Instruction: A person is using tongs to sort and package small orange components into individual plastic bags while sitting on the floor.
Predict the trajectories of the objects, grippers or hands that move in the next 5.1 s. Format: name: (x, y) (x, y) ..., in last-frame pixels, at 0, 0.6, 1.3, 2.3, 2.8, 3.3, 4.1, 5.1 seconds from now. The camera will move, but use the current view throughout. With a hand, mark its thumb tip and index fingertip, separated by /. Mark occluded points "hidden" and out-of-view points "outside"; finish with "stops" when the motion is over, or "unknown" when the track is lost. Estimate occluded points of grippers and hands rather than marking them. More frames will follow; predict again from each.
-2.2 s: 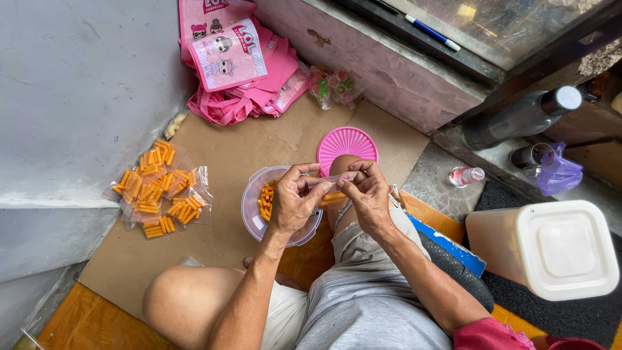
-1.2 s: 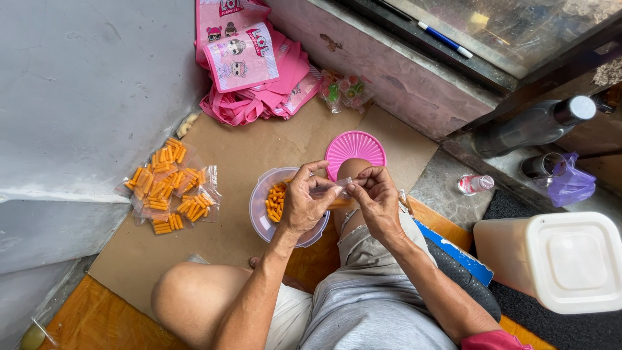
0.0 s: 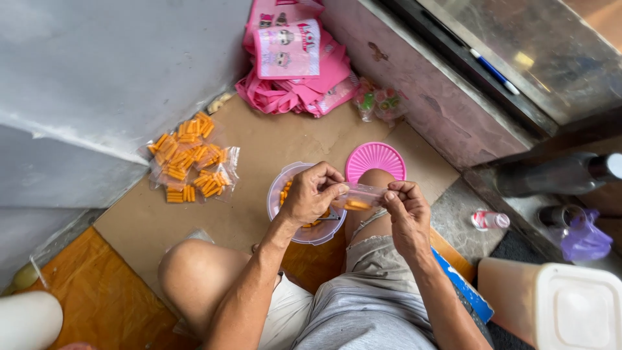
clear bag filled with orange sticks: (359, 198) (250, 195) (106, 190) hidden hidden hidden hidden hidden
small clear plastic bag: hidden hidden hidden hidden (186, 255) (172, 260) (270, 166) (312, 150)
metal tongs: (328, 218) (319, 209) (313, 203) (317, 221) (317, 212) (324, 205) (324, 204) (332, 180)
stack of empty clear plastic bags: (199, 237) (199, 237) (199, 237) (196, 253) (194, 254) (179, 259) (174, 252) (174, 252)
left hand: (345, 186)/(344, 179) (303, 174)/(312, 170) (106, 210)/(97, 201) (202, 250)/(191, 259) (185, 261)/(190, 262) (157, 288)/(151, 287) (236, 174)/(233, 139) (324, 165)/(314, 149)
right hand: (387, 191)/(392, 184) (296, 232)/(300, 238) (328, 223)/(329, 211) (344, 241)/(343, 218) (342, 235)/(344, 211) (351, 227)/(342, 209) (350, 228)/(338, 207) (349, 212)/(347, 188)

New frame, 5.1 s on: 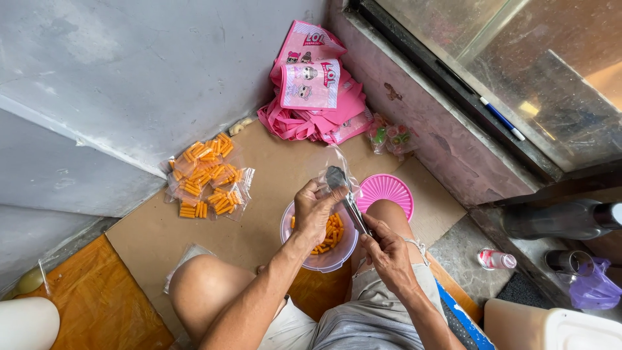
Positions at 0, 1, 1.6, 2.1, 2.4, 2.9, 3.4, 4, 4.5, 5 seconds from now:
small clear plastic bag: (332, 175) (275, 173) (276, 175) (292, 182) (277, 177) (279, 176) (291, 178) (291, 175) (293, 177) (285, 172)
metal tongs: (350, 204) (328, 216) (336, 215) (330, 195) (333, 212) (323, 217) (368, 211) (340, 205) (335, 204) (326, 242)
orange snack stick: hidden hidden hidden (293, 175) (284, 169) (287, 167) (298, 169) (293, 165) (291, 167) (277, 163)
orange snack stick: hidden hidden hidden hidden hidden hidden (325, 183) (302, 181) (300, 173) (291, 165)
left hand: (344, 190)/(334, 175) (265, 155)/(278, 167) (262, 158)/(273, 162) (303, 168)/(299, 169) (281, 166)/(281, 166) (285, 165)/(286, 163) (296, 167)/(297, 167) (290, 167)/(300, 171) (296, 173)/(302, 176) (283, 165)/(285, 165)
right hand: (363, 236)/(362, 213) (343, 225)/(339, 221) (359, 230)/(354, 218) (350, 216)/(343, 201) (354, 231)/(349, 214) (336, 228)/(332, 224) (393, 232)/(387, 212) (360, 223)/(354, 204) (356, 223)/(351, 203) (336, 255)/(340, 244)

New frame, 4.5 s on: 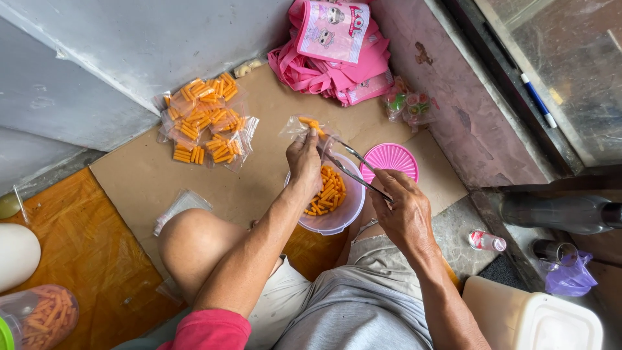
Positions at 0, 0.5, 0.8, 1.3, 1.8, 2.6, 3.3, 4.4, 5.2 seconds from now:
small clear plastic bag: (309, 133) (300, 127) (299, 127) (301, 127) (300, 128) (293, 124) (300, 124) (319, 137) (315, 130)
metal tongs: (356, 169) (330, 206) (320, 204) (321, 201) (378, 164) (352, 184) (325, 200) (366, 183) (367, 180)
orange snack stick: (308, 122) (293, 115) (292, 116) (294, 116) (292, 116) (281, 110) (287, 109) hidden hidden
orange snack stick: (317, 130) (308, 120) (307, 119) (309, 120) (306, 120) (296, 114) (302, 115) hidden hidden
orange snack stick: hidden hidden hidden hidden (346, 134) (296, 121) (303, 121) hidden hidden
left hand: (312, 130)/(318, 133) (299, 119)/(301, 119) (298, 120)/(301, 119) (300, 120)/(302, 120) (297, 123)/(301, 123) (292, 119)/(296, 118) (299, 118)/(303, 118) (319, 131)/(319, 132) (319, 128)/(318, 126)
right hand: (376, 192)/(375, 171) (339, 220)/(344, 210) (327, 219)/(330, 211) (327, 213)/(331, 207) (401, 201)/(402, 188) (363, 207)/(367, 188) (331, 213)/(335, 208) (380, 209)/(382, 189) (378, 210)/(390, 183)

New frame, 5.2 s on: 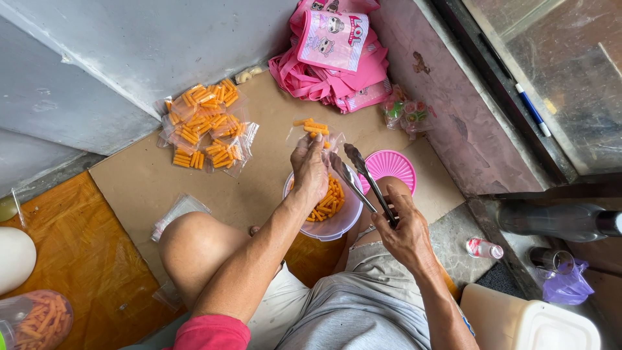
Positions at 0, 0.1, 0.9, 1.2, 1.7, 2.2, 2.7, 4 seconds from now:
small clear plastic bag: (315, 135) (307, 133) (307, 128) (303, 132) (313, 135) (305, 133) (311, 134) (311, 133)
metal tongs: (365, 185) (368, 188) (314, 212) (326, 206) (363, 172) (352, 170) (344, 170) (376, 179)
orange snack stick: (324, 143) (316, 138) (315, 128) (312, 130) (324, 134) (318, 132) hidden hidden
orange snack stick: hidden hidden hidden hidden (350, 142) (343, 142) (335, 141) (342, 142)
left hand: (319, 133)/(317, 132) (310, 127)/(309, 127) (310, 122)/(310, 121) (304, 125)/(304, 126) (316, 128)/(316, 129) (310, 129)/(310, 128) (315, 128)/(312, 131) (309, 129)/(312, 129)
right hand: (377, 215)/(388, 188) (381, 215)/(381, 197) (319, 223)/(326, 217) (336, 221)/(337, 211) (384, 203)/(385, 189) (373, 202)/(372, 189) (366, 201)/(365, 187) (391, 205)/(389, 193)

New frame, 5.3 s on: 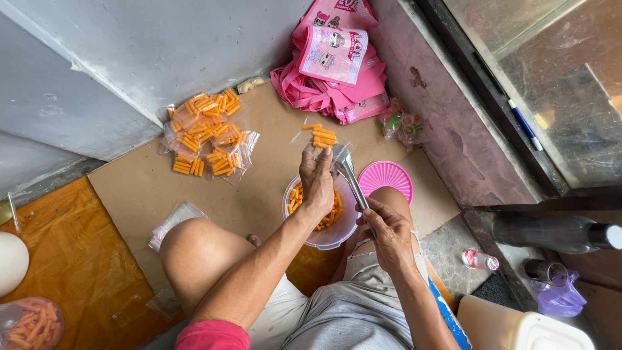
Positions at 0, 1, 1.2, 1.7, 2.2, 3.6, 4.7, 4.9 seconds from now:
small clear plastic bag: (324, 143) (327, 146) (325, 141) (311, 143) (298, 149) (310, 146) (322, 146) (323, 144)
metal tongs: (353, 182) (358, 175) (353, 177) (356, 184) (361, 201) (396, 212) (367, 192) (370, 190)
orange snack stick: hidden hidden hidden hidden hidden (347, 171) (318, 156) (317, 156)
left hand: (328, 148)/(321, 141) (333, 147)/(333, 146) (329, 144)/(325, 143) (319, 140)/(314, 138) (295, 135)/(300, 137) (287, 130)/(306, 129) (300, 129)/(306, 122) (325, 129)/(318, 124)
right hand: (363, 212)/(363, 199) (370, 205)/(372, 192) (369, 208)/(370, 192) (369, 212)/(371, 195) (376, 225)/(379, 205) (416, 237)/(414, 220) (386, 215)/(385, 199) (385, 208)/(383, 191)

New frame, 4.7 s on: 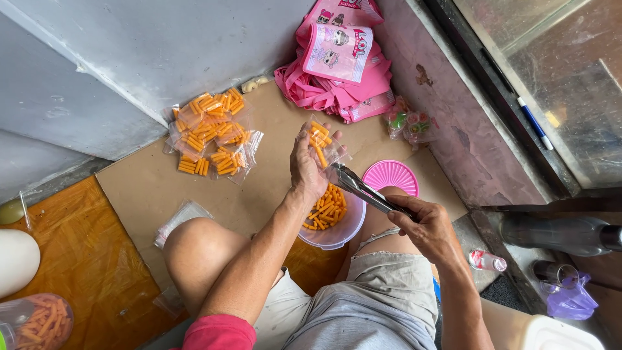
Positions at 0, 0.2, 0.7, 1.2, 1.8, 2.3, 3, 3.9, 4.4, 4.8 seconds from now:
small clear plastic bag: (325, 146) (325, 144) (322, 144) (325, 145) (322, 139) (309, 139) (307, 136) (325, 145) stops
metal tongs: (370, 192) (373, 191) (364, 190) (368, 192) (361, 185) (365, 189) (334, 198) (379, 196) (367, 203) (359, 204)
orange snack stick: hidden hidden hidden hidden hidden hidden hidden (344, 161) (330, 156) (330, 150)
left hand: (302, 130)/(308, 122) (327, 129)/(320, 124) (305, 133)/(311, 123) (334, 137)/(321, 130) (311, 131)/(321, 129) (306, 131)/(310, 132) (302, 126)/(306, 124) (322, 133)/(324, 130) (310, 130)/(325, 125) (317, 134)/(320, 124)
right hand: (389, 216)/(388, 200) (388, 209)/(386, 192) (383, 217)/(383, 199) (381, 210)/(379, 192) (374, 207)/(373, 191) (383, 215)/(385, 197) (336, 209)/(336, 205) (401, 226)/(397, 213) (382, 226)/(375, 218) (373, 224)/(365, 217)

